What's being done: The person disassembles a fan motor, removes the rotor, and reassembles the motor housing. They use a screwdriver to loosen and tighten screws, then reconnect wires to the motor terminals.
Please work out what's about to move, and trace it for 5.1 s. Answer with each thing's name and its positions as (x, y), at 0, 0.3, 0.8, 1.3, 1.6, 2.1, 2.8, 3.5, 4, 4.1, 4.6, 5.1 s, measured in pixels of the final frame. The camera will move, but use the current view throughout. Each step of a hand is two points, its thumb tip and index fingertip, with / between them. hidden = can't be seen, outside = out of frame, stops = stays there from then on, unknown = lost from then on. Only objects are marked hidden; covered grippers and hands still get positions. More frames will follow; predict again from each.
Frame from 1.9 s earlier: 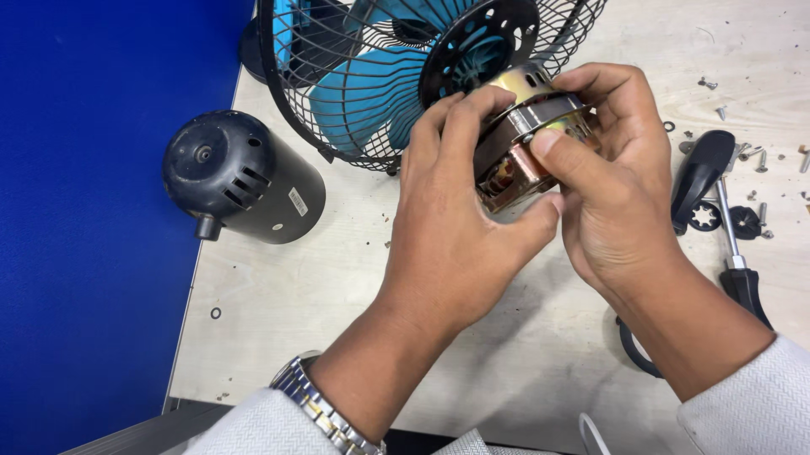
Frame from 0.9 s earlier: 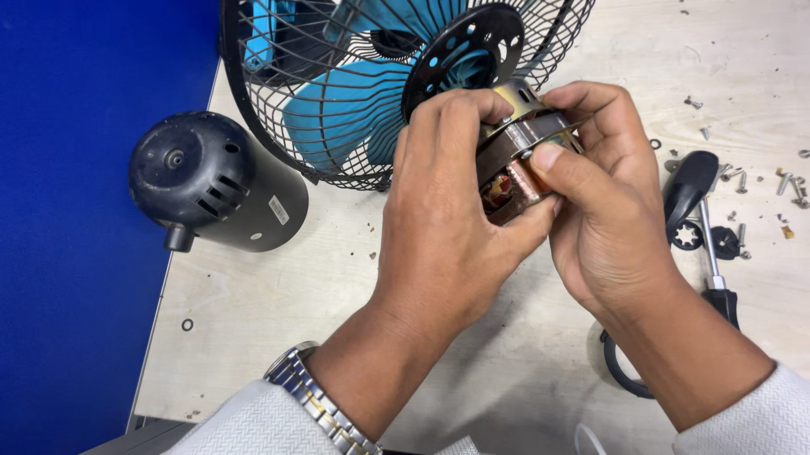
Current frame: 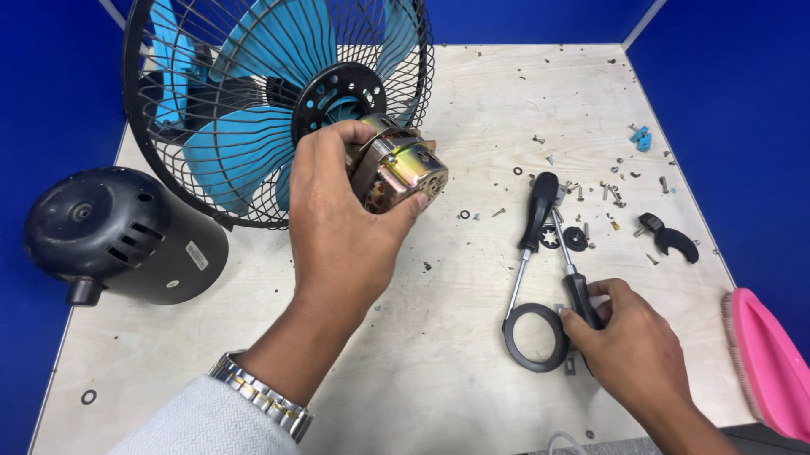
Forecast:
large black-handled screwdriver: (575, 281) (619, 266) (514, 277) (496, 288) (501, 286) (496, 288) (497, 287) (483, 298) (494, 288) (494, 303) (484, 310) (495, 279)
right hand: (573, 322)/(600, 306) (616, 292)/(628, 289) (539, 321)/(551, 277) (522, 332)/(525, 305) (530, 324)/(530, 303) (537, 310)/(517, 299) (519, 335)/(530, 286) (496, 292)/(476, 305) (497, 288)/(491, 301) (507, 274)/(470, 303) (511, 253)/(467, 287) (491, 279)/(496, 265)

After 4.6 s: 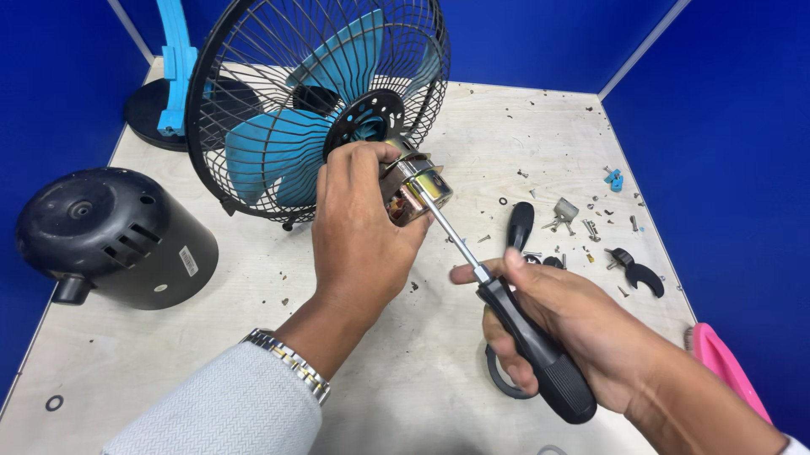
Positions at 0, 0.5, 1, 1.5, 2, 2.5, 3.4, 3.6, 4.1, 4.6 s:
fan head with blue blades, wire cage and metal motor: (368, 131) (365, 128) (361, 124) (365, 125) (337, 124) (338, 122) (331, 114) (338, 108) (334, 106) (344, 99)
large black-handled screwdriver: (491, 287) (491, 275) (482, 268) (446, 306) (461, 281) (475, 259) (466, 248) (448, 264) (464, 255) (485, 230)
left hand: (427, 212)/(391, 155) (426, 207)/(390, 151) (423, 207)/(388, 148) (409, 214)/(384, 152) (402, 205)/(371, 148) (402, 202)/(372, 143) (397, 189)/(367, 133) (403, 184)/(369, 128) (403, 189)/(366, 128) (410, 181)/(375, 122)
right hand: (505, 255)/(463, 285) (482, 283)/(485, 274) (478, 266)/(477, 273) (464, 292)/(442, 327) (473, 294)/(471, 303) (472, 272)/(481, 273) (467, 222)/(428, 241) (466, 239)/(420, 258) (501, 282)/(458, 293) (495, 254)/(467, 251)

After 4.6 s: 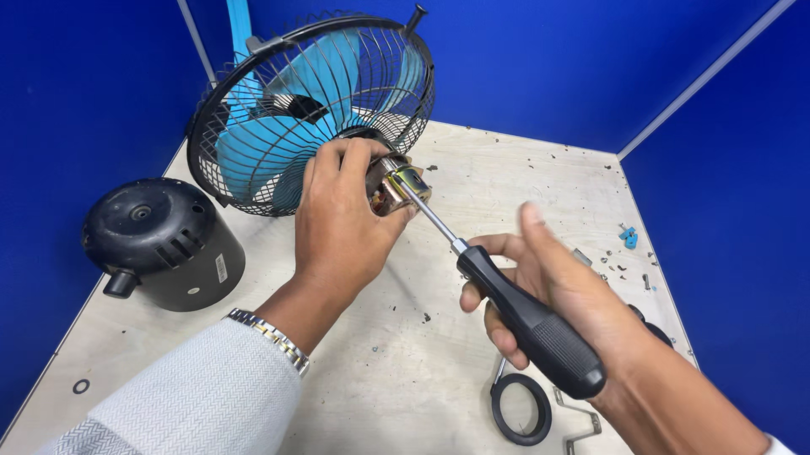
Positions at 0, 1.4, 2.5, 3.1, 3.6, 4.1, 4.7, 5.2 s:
fan head with blue blades, wire cage and metal motor: (357, 136) (361, 148) (357, 167) (374, 175) (372, 166) (385, 160) (377, 164) (390, 195)
large black-handled screwdriver: (471, 258) (461, 283) (459, 309) stops
left hand: (411, 212)/(383, 158) (411, 229)/(389, 173) (375, 174)/(323, 127) (371, 195)/(346, 143) (314, 155)/(347, 152) (287, 140)/(350, 147) (282, 163)/(332, 142) (312, 194)/(353, 183)
right hand: (480, 282)/(458, 279) (442, 255)/(429, 280) (441, 255)/(475, 231) (379, 238)/(412, 171) (351, 251)/(398, 168) (345, 240)/(393, 158) (396, 242)/(413, 148) (424, 209)/(423, 202)

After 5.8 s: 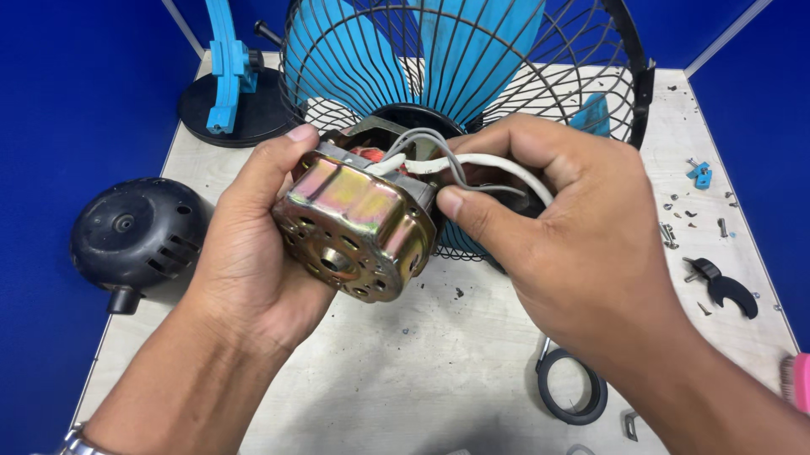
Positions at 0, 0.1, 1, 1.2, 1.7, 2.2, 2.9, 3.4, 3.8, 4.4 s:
fan head with blue blades, wire cage and metal motor: (395, 142) (391, 137) (389, 116) (388, 116) (386, 134) (385, 133) (411, 189) (404, 199) (441, 165) (447, 153)
left hand: (298, 123)/(348, 142) (291, 128)/(347, 142) (282, 115)/(352, 109) (255, 105)/(348, 102) (226, 70)/(365, 108) (205, 23)/(367, 114) (407, 138)/(423, 124) (395, 126)/(415, 140) (324, 133)/(375, 126) (347, 142)/(404, 143)
right hand: (439, 196)/(437, 163) (448, 199)/(456, 154) (368, 261)/(419, 140) (369, 266)/(413, 155) (385, 291)/(413, 177) (401, 285)/(420, 181) (524, 91)/(513, 78) (440, 198)/(465, 169) (374, 167)/(404, 125) (385, 216)/(430, 109)

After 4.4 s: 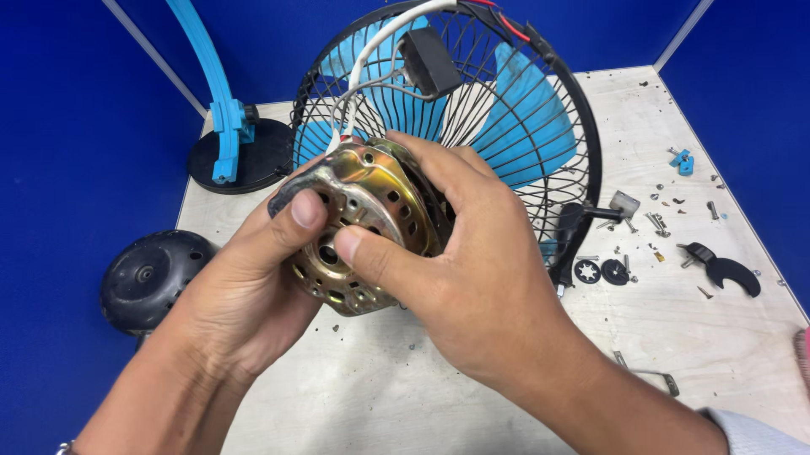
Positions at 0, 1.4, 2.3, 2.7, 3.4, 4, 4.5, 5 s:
fan head with blue blades, wire cage and metal motor: (402, 183) (387, 257) (386, 258) (400, 203) (381, 165) (386, 194) (378, 173) (374, 156)
long metal screw: hidden hidden (674, 185) (449, 177) (456, 192) (437, 216) (445, 219) hidden
left hand: (300, 191)/(372, 176) (381, 210)/(389, 228) (382, 217)/(373, 229) (418, 227)/(388, 178) (439, 257)/(377, 152) (457, 300)/(412, 198) (446, 289)/(407, 186) (441, 282)/(397, 175)
right hand: (346, 249)/(385, 146) (644, 239)/(652, 236) (684, 161)/(685, 163) (466, 178)/(475, 153) (462, 201)/(454, 173) (445, 224)/(441, 197) (455, 222)/(453, 188) (451, 218)/(456, 176)

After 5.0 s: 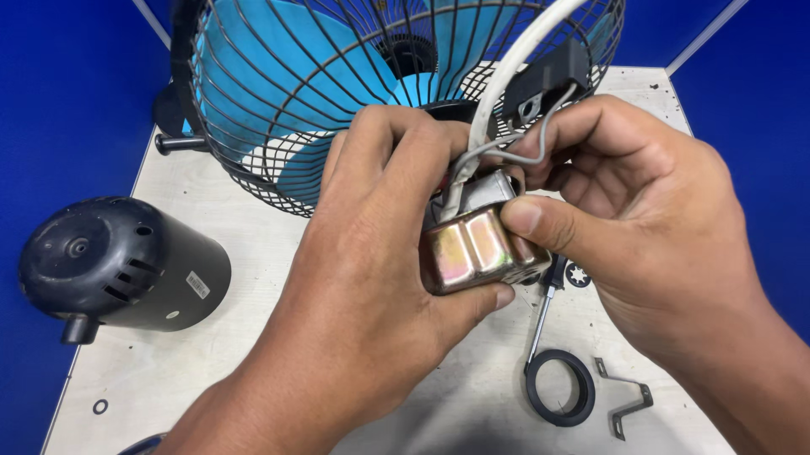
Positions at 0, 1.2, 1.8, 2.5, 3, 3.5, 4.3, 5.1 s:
fan head with blue blades, wire cage and metal motor: (430, 120) (439, 163) (458, 177) (460, 175) (441, 180) (455, 178) (454, 172) (422, 177)
black crescent-shaped plastic piece: (796, 308) (796, 308) (796, 308) (796, 308) (796, 308) (796, 308) (725, 293) (807, 331)
left hand: (501, 298)/(473, 152) (490, 314)/(450, 186) (489, 249)/(470, 193) (470, 240)/(456, 197) (445, 225)/(441, 192) (472, 231)/(463, 199) (464, 226)/(454, 200) (454, 249)/(424, 199)
right hand: (521, 215)/(528, 161) (486, 231)/(490, 197) (490, 223)/(491, 203) (462, 222)/(471, 210) (722, 238)/(716, 224) (746, 263)/(741, 272) (715, 256)/(713, 253) (489, 219)/(479, 215)

